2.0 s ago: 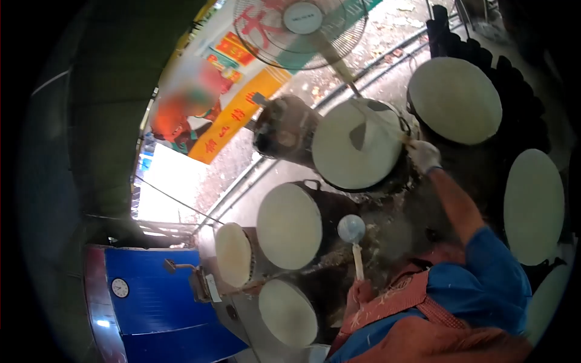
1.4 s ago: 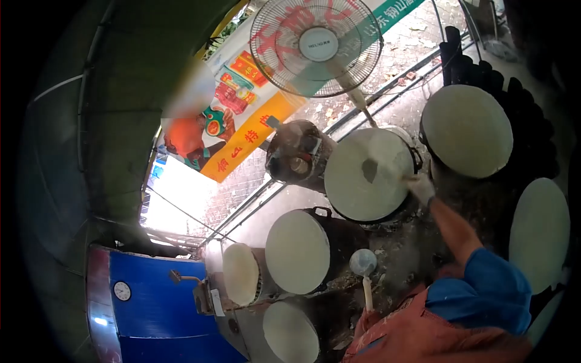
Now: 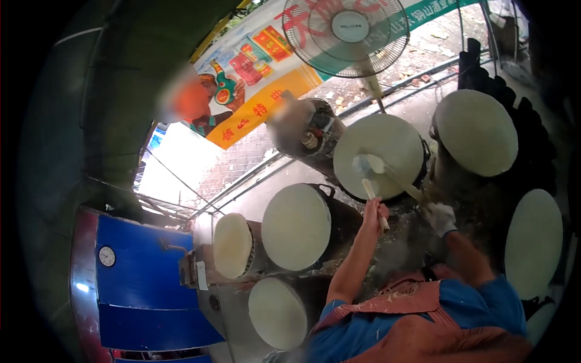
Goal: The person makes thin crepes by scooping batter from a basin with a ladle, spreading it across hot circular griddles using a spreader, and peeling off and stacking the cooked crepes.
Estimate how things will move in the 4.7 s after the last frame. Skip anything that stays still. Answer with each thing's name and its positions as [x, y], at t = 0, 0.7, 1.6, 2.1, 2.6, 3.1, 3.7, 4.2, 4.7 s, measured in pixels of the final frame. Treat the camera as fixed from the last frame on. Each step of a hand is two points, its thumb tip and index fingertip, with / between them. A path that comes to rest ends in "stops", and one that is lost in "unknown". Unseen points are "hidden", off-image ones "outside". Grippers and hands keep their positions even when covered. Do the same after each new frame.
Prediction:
metal ladle with wooden handle: [369, 187] [381, 239] [432, 259] [422, 243] [439, 220] [422, 205] [418, 202] [409, 207] [413, 204]
long flat wooden spreader: [402, 183] [449, 179] [518, 233] [530, 198] [540, 141] [521, 111] [504, 75] [469, 49] [467, 12]
thin round cooked crepe: [476, 132] [476, 132] [476, 132] [476, 132] [476, 132] [476, 132] [481, 126] [479, 115] [472, 97]
left hand: [378, 199]/[375, 202] [366, 268]/[365, 279] [414, 270]/[404, 277] [410, 256]/[402, 266] [424, 240]/[418, 250] [412, 225]/[405, 234] [407, 224]/[401, 233] [396, 228]/[394, 238] [397, 223]/[393, 232]
right hand: [427, 210]/[429, 209] [457, 217]/[464, 210] [507, 277]/[512, 271] [527, 235]/[528, 230] [531, 176]/[531, 181] [518, 139]/[518, 141] [517, 125]/[518, 125] [502, 104]/[505, 105] [498, 66]/[501, 69]

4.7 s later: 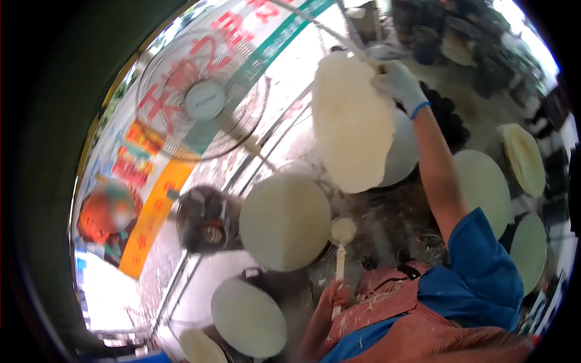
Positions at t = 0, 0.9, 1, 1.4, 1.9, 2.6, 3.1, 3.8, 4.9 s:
metal ladle with wooden handle: [340, 255] [435, 240] [437, 252] [438, 262] [412, 324] outside outside outside outside
long flat wooden spreader: [329, 32] [532, 104] [519, 124] [504, 135] [430, 152] outside outside outside hidden
thin round cooked crepe: [354, 123] [566, 137] [551, 156] [538, 161] hidden hidden hidden hidden hidden
thin round cooked crepe: outside outside outside outside outside outside outside outside [205, 354]
left hand: [335, 279]/[336, 289] [433, 253]/[435, 259] [438, 251]/[441, 257] [440, 256]/[444, 259] [420, 331]/[425, 332] outside outside outside outside
right hand: [376, 78]/[380, 79] [551, 125]/[551, 125] [536, 141]/[535, 140] [522, 154]/[522, 152] [463, 171]/[459, 166] outside outside outside [230, 355]/[232, 352]

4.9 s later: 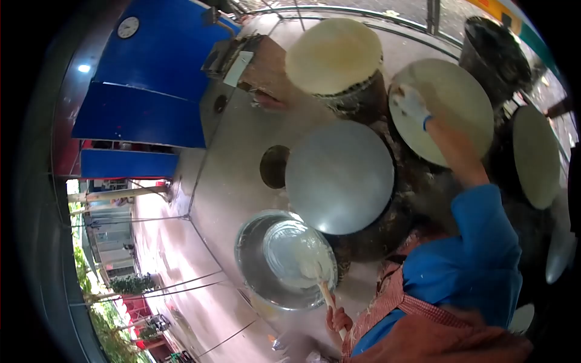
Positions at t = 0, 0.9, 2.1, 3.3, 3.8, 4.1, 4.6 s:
metal ladle with wooden handle: [324, 290] [317, 314] [299, 299] [250, 343] [273, 333] [313, 291] [308, 182]
long flat wooden spreader: hidden [372, 154] [307, 297] [282, 316] [320, 300] [392, 247] [374, 191]
left hand: [328, 310]/[334, 297] [325, 332]/[325, 323] [306, 296]/[304, 301] [258, 349]/[262, 354] [281, 339]/[284, 343] [314, 298]/[315, 305] [318, 203]/[307, 189]
right hand: [396, 93]/[398, 95] [384, 203]/[386, 197] [318, 297]/[320, 292] [321, 322]/[323, 316] [363, 309]/[365, 297] [437, 272]/[442, 261] [409, 219]/[410, 210]

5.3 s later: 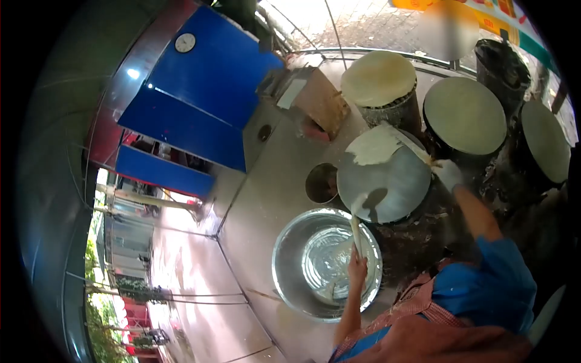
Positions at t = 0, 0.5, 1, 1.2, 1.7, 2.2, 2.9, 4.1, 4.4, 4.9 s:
metal ladle with wooden handle: [355, 227] [358, 239] [361, 245] [361, 258] [361, 271] [363, 280] [368, 297] [346, 329] [349, 333] [370, 313]
long flat wooden spreader: [410, 145] [377, 176] [398, 133] [382, 171] [390, 165] [369, 142] [395, 181] [418, 206] [433, 196] [422, 182]
left hand: [363, 257]/[353, 242] [371, 272]/[358, 258] [377, 270]/[363, 261] [379, 279]/[365, 272] [385, 288]/[369, 283] [390, 293]/[375, 289] [395, 308]/[379, 308] [366, 351]/[367, 350] [367, 353]/[371, 353] [377, 334]/[380, 342]
right hand: [425, 171]/[424, 171] [412, 187]/[414, 184] [419, 151]/[423, 154] [421, 164]/[425, 166] [420, 152]/[421, 154] [405, 146]/[407, 148] [425, 149]/[425, 150] [435, 234]/[436, 230] [447, 213]/[447, 212] [435, 210]/[436, 207]

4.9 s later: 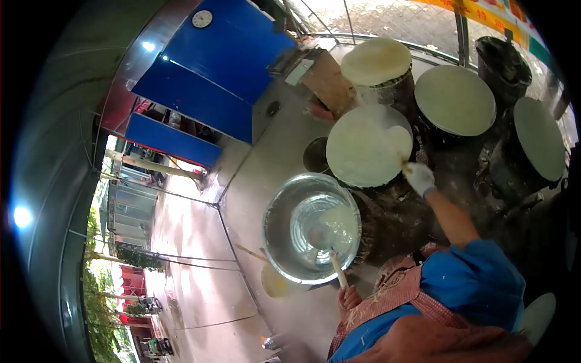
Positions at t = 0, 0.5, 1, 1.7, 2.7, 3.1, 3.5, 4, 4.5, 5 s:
metal ladle with wooden handle: [337, 266] [353, 238] [355, 243] [343, 234] [368, 208] [323, 259] [323, 255] [320, 238] [178, 243] [287, 253]
long flat wooden spreader: [397, 149] [411, 158] [389, 137] [382, 133] [377, 165] [344, 208] [327, 229] [339, 233] [238, 173] [349, 237]
left hand: [341, 288]/[344, 298] [360, 259]/[358, 269] [357, 266]/[356, 275] [346, 252]/[346, 258] [368, 227]/[375, 220] [327, 267]/[334, 274] [330, 256]/[329, 257] [324, 242]/[325, 250] [193, 262]/[194, 260] [285, 265]/[286, 271]
right hand: [408, 176]/[410, 175] [430, 172]/[433, 173] [409, 145]/[411, 145] [418, 143]/[420, 142] [416, 185]/[416, 175] [368, 201]/[372, 193] [341, 232]/[349, 228] [359, 242]/[367, 237] [302, 182]/[302, 167] [389, 255]/[396, 249]

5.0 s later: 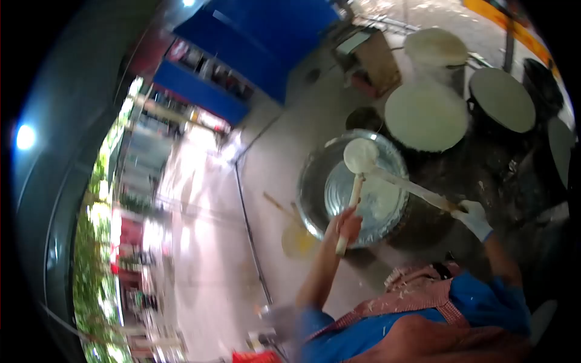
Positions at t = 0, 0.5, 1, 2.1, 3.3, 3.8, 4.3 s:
metal ladle with wooden handle: [356, 191] [487, 146] hidden hidden hidden hidden hidden
long flat wooden spreader: [415, 190] [518, 185] hidden hidden hidden hidden hidden
left hand: [351, 206]/[351, 212] [476, 163]/[467, 175] unknown
right hand: [453, 213]/[457, 210] [522, 246]/[524, 244] unknown

